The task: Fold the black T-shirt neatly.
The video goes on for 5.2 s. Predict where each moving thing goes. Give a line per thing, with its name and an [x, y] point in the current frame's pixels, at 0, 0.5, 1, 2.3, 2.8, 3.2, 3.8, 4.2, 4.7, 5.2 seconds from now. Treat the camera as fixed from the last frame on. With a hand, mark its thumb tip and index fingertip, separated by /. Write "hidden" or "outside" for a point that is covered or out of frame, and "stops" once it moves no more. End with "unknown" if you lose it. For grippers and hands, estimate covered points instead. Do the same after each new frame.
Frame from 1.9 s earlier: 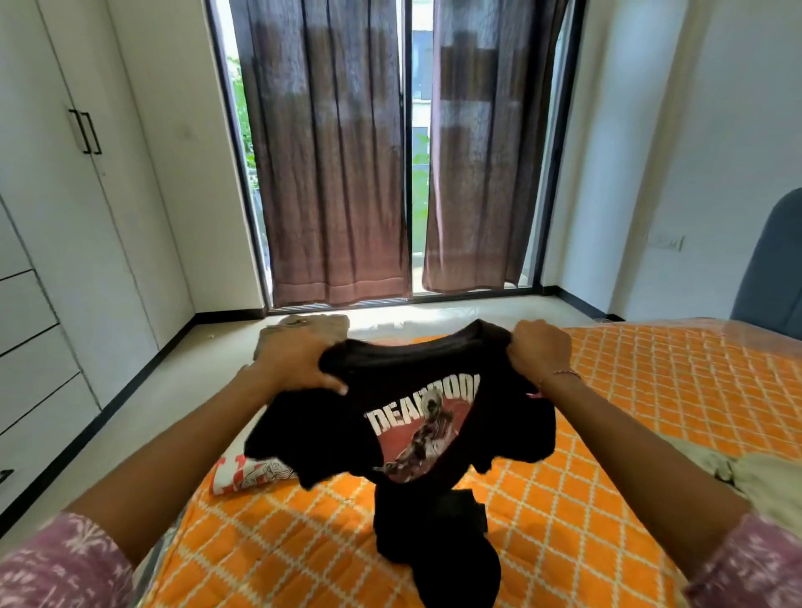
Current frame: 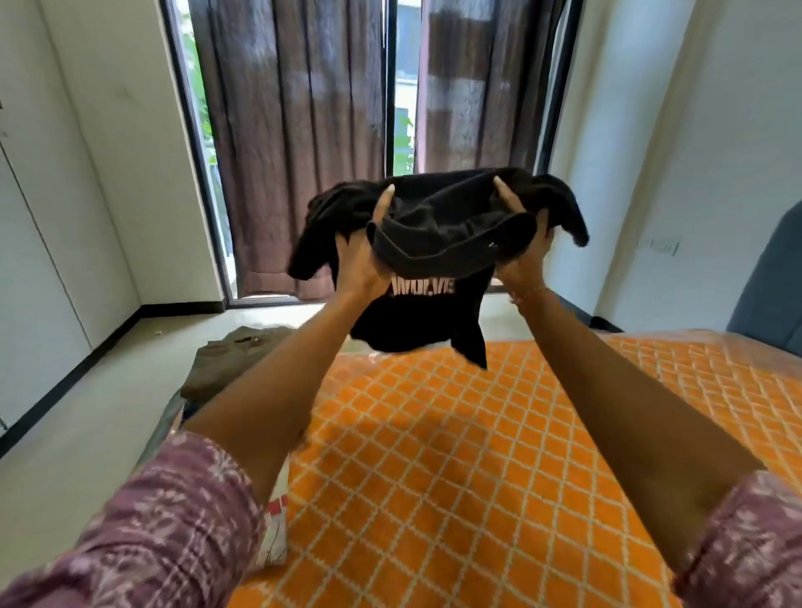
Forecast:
black Deadpool T-shirt: [432, 251] [457, 489] [472, 513] outside outside outside outside [469, 542] [462, 542] [460, 549]
left hand: [397, 245]/[384, 206] [377, 592]/[343, 543] outside outside outside outside [373, 474]/[352, 477] [403, 424]/[398, 428] [375, 411]/[377, 410] [373, 435]/[365, 439]
right hand: [493, 230]/[501, 200] [523, 582]/[534, 533] outside/[530, 605] outside outside outside [611, 513]/[582, 543] [572, 450]/[562, 454] [577, 450]/[584, 448] [567, 471]/[578, 483]

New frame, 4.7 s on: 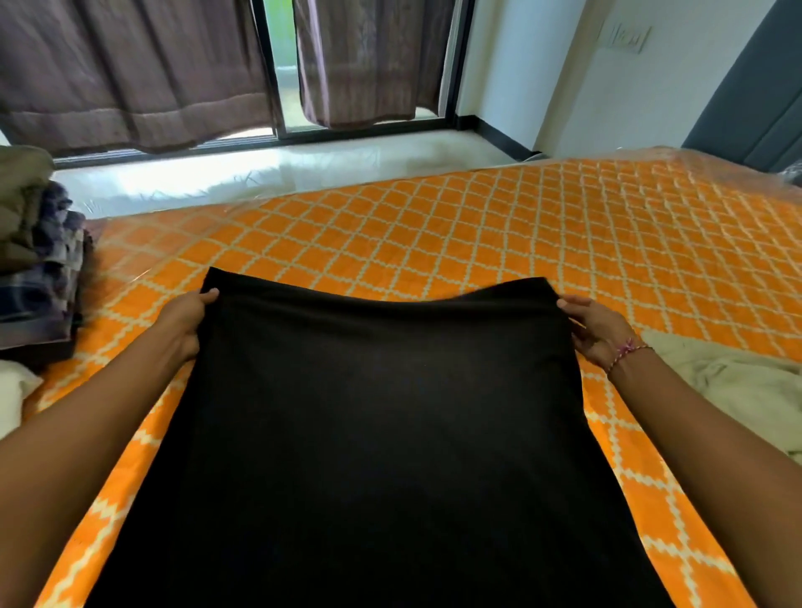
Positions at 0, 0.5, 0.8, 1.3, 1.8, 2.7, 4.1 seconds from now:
black Deadpool T-shirt: [382, 464] [380, 476] [382, 497] [397, 574] outside outside outside
left hand: [222, 293]/[232, 290] [222, 334]/[212, 340] [254, 365]/[210, 331] outside outside outside outside
right hand: [545, 309]/[555, 305] [530, 341]/[544, 354] [469, 358]/[505, 323] [346, 593]/[401, 496] outside outside outside

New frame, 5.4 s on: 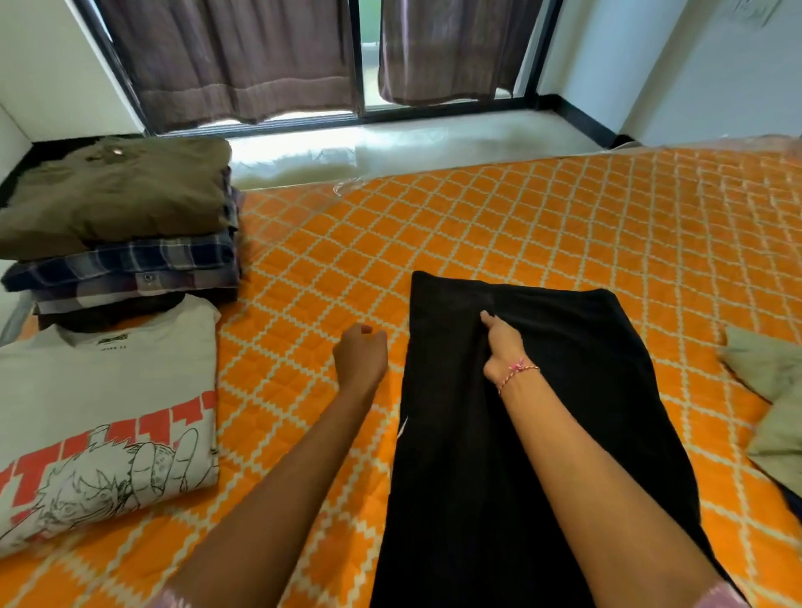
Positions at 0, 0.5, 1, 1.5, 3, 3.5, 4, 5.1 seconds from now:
black Deadpool T-shirt: [495, 464] [490, 449] [539, 502] outside outside outside outside outside
left hand: [380, 330]/[380, 331] [417, 306]/[413, 305] [402, 408]/[388, 392] outside outside outside outside outside
right hand: [474, 311]/[467, 308] [480, 321]/[487, 297] [423, 486]/[440, 457] outside outside outside outside outside

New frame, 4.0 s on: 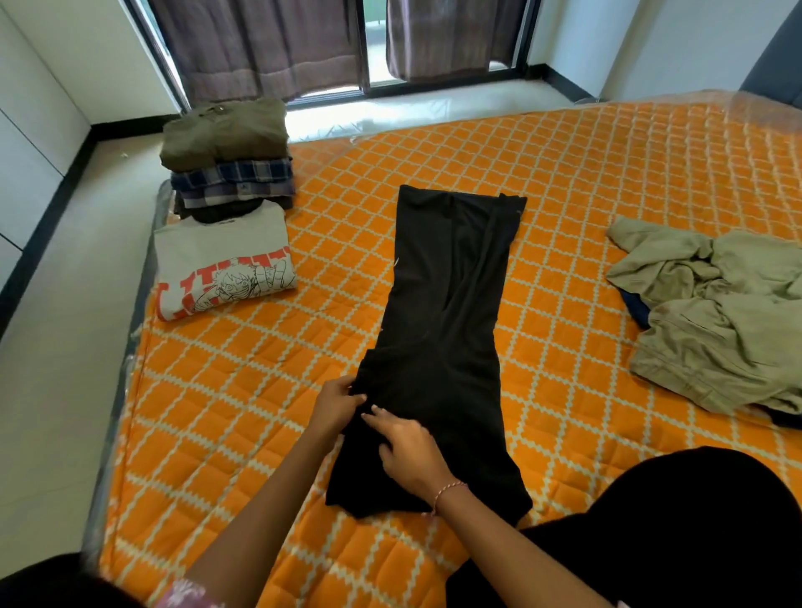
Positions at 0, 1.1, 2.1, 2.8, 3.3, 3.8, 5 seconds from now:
black Deadpool T-shirt: [439, 351] [440, 352] [453, 278] [443, 277] [442, 257] [437, 326] [461, 352]
left hand: [362, 395]/[377, 380] [452, 411]/[434, 371] [467, 228]/[457, 207] [407, 190]/[406, 190] [400, 184]/[395, 163] [396, 292]/[408, 292] [418, 319]/[423, 318]
right hand: [382, 435]/[360, 405] [447, 384]/[455, 356] [491, 179]/[484, 193] [488, 187]/[489, 193] [498, 189]/[508, 165] [501, 315]/[486, 286] [501, 318]/[494, 331]

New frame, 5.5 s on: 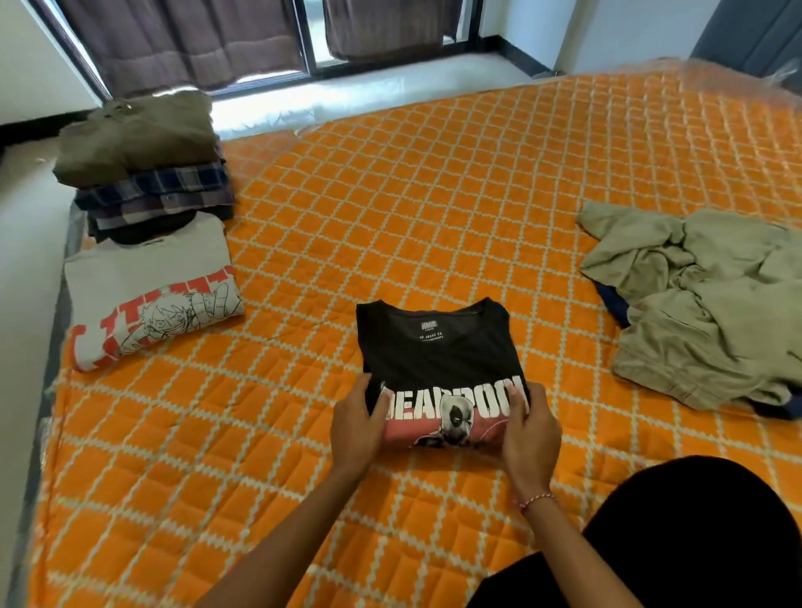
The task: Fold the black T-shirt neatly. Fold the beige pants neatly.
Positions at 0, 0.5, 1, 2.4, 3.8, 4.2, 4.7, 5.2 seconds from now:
black Deadpool T-shirt: [441, 376] [450, 393] [450, 393] [449, 394] [176, 291] [149, 290] stops
left hand: [388, 392]/[380, 383] [366, 401]/[354, 411] [373, 419]/[372, 429] [395, 386]/[384, 387] [87, 309]/[79, 304] [104, 312]/[73, 288] [339, 335]/[318, 298] [537, 339]/[521, 300]
right hand: [518, 394]/[512, 399] [560, 419]/[553, 423] [524, 415]/[522, 428] [497, 379]/[490, 388] [203, 263]/[218, 261] [237, 273]/[243, 244] [450, 299]/[456, 268] [685, 298]/[722, 284]

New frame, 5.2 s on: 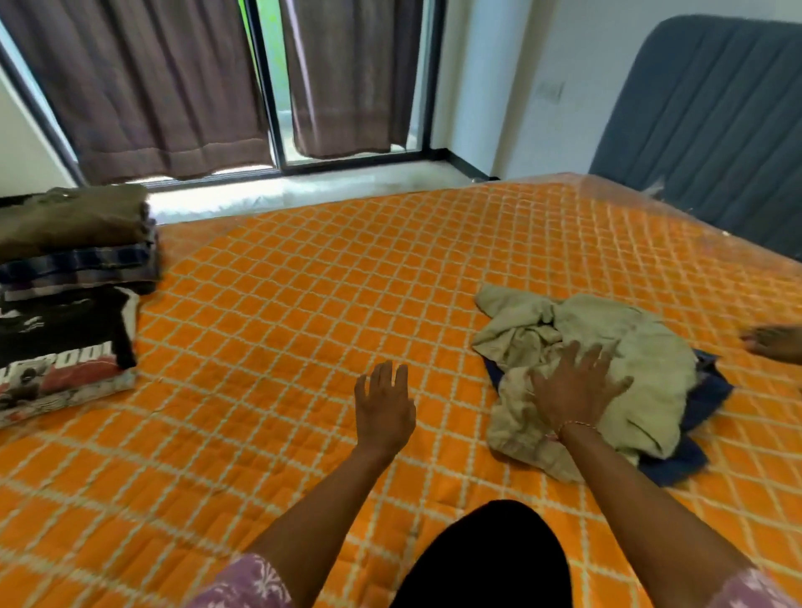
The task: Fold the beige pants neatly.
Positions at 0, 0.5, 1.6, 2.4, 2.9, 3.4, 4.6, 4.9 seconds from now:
beige cargo pants: [589, 376] [595, 378] [445, 349] [99, 304] outside [54, 302] [129, 407] [115, 389]
left hand: [413, 410]/[401, 372] [480, 446]/[451, 383] [311, 284]/[328, 281] outside outside outside outside outside
right hand: [543, 371]/[573, 359] [501, 331]/[517, 321] [346, 374]/[393, 273] outside/[52, 116] outside [159, 59]/outside [215, 212]/[221, 225] [89, 170]/[102, 186]

